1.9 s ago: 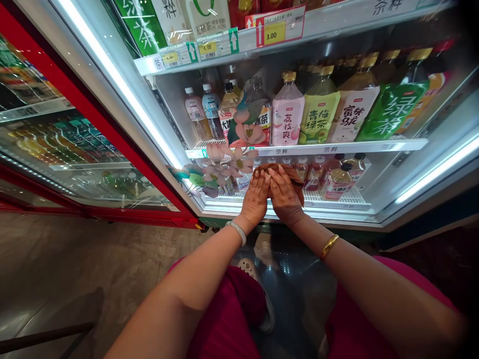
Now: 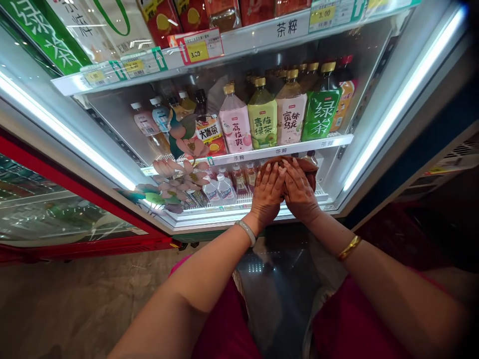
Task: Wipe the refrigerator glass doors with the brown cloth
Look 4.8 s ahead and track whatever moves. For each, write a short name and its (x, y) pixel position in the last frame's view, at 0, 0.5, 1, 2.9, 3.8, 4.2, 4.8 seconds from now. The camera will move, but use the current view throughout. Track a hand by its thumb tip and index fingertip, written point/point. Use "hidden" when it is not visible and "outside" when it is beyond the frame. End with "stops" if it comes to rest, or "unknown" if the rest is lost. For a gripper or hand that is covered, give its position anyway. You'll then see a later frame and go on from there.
brown cloth: (288, 174) (302, 165) (308, 173) (337, 182) (349, 147) (323, 168) (313, 165)
left hand: (276, 189)/(282, 172) (292, 182)/(296, 162) (295, 186)/(304, 168) (340, 190)/(358, 176) (334, 162)/(350, 141) (312, 178)/(326, 158) (298, 176)/(310, 157)
right hand: (284, 187)/(280, 169) (299, 180)/(297, 160) (305, 185)/(304, 167) (335, 188)/(365, 173) (333, 162)/(355, 139) (312, 178)/(330, 156) (300, 178)/(309, 156)

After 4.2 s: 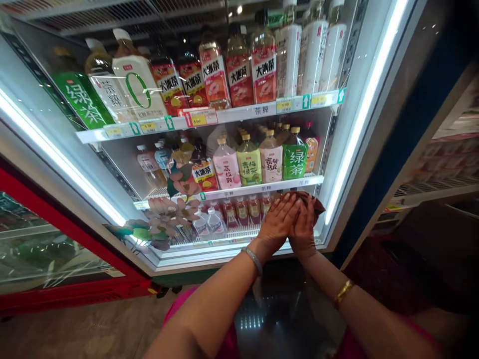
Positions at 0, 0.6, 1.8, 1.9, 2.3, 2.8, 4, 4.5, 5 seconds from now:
brown cloth: (298, 207) (289, 206) (261, 200) (258, 203) (236, 190) (213, 179) (190, 191) (167, 174) (166, 171)
left hand: (291, 216)/(299, 200) (279, 215)/(284, 200) (250, 210)/(250, 195) (246, 213)/(247, 199) (226, 201)/(220, 182) (207, 191)/(197, 171) (203, 217)/(175, 191) (167, 178)/(162, 162) (178, 181)/(165, 167)
right hand: (291, 215)/(301, 199) (281, 216)/(285, 198) (253, 210)/(252, 195) (251, 214)/(250, 198) (232, 202)/(225, 182) (214, 193)/(202, 171) (204, 209)/(189, 195) (223, 175)/(209, 154) (221, 179)/(210, 161)

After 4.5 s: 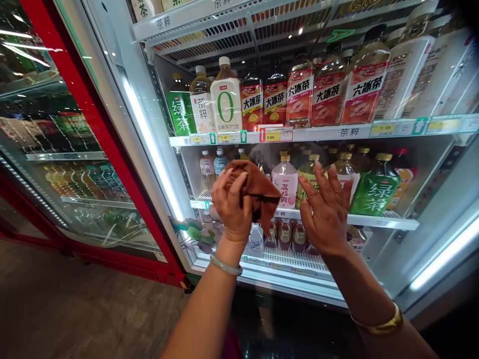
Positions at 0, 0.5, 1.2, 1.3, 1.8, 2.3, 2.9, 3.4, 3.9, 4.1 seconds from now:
brown cloth: (250, 189) (244, 184) (238, 182) (253, 196) (245, 184) (260, 175) (267, 172) (319, 179) (342, 198) (305, 170)
left hand: (249, 193)/(249, 177) (251, 196)/(246, 180) (248, 191)/(241, 178) (262, 204)/(260, 191) (253, 191)/(248, 174) (268, 186)/(264, 169) (278, 182)/(274, 167) (322, 193)/(326, 180) (345, 207)/(356, 200) (311, 179)/(314, 165)
right hand: (303, 200)/(302, 177) (295, 202)/(295, 183) (296, 203)/(301, 182) (295, 204)/(301, 182) (312, 194)/(316, 172) (321, 193)/(328, 169) (325, 193)/(332, 169) (359, 184)/(362, 162) (362, 181)/(379, 157) (366, 181)/(382, 157)

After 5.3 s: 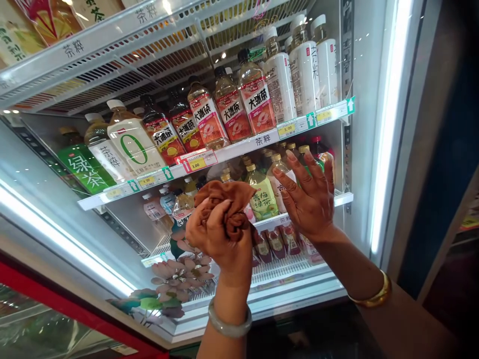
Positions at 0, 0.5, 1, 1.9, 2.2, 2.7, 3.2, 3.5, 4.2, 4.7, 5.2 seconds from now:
brown cloth: (227, 207) (247, 203) (251, 203) (216, 213) (258, 218) (260, 219) (251, 209) (236, 200) (213, 204) (231, 203) (261, 222)
left hand: (239, 212)/(234, 202) (254, 216)/(251, 204) (254, 214)/(255, 204) (228, 215)/(220, 209) (270, 223)/(272, 217) (270, 222)/(272, 215) (262, 218)/(261, 208) (247, 212)/(243, 202) (228, 208)/(216, 199) (242, 214)/(237, 206) (276, 226)/(278, 220)

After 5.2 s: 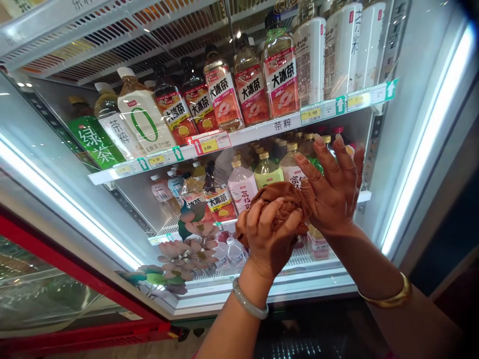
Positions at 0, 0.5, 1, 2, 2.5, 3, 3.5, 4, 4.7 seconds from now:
brown cloth: (275, 210) (241, 198) (209, 194) (273, 204) (289, 209) (264, 194) (239, 186) stops
left hand: (292, 216)/(296, 210) (253, 205)/(250, 199) (222, 198)/(208, 188) (281, 212)/(286, 204) (298, 217)/(305, 208) (275, 206)/(276, 196) (252, 195)/(246, 183) (256, 198)/(253, 186) (254, 198)/(250, 184)
right hand: (302, 181)/(300, 155) (302, 180)/(300, 155) (303, 180)/(301, 155) (301, 180)/(299, 155) (303, 181)/(301, 156) (302, 182)/(299, 153) (305, 181)/(310, 150) stops

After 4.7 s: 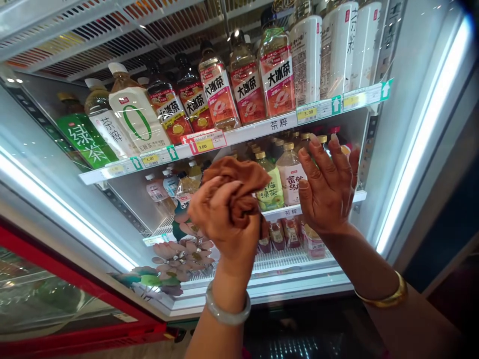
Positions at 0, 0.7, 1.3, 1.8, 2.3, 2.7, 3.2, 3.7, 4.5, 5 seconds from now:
brown cloth: (237, 186) (219, 192) (247, 188) (278, 203) (280, 206) (243, 188) (240, 188) (275, 199) (253, 188) (271, 195)
left hand: (249, 199)/(244, 185) (232, 199)/(224, 185) (256, 201)/(255, 189) (290, 214)/(297, 206) (292, 215)/(298, 208) (254, 201)/(252, 191) (251, 199)/(247, 187) (286, 211)/(291, 202) (264, 201)/(263, 190) (282, 208)/(286, 200)

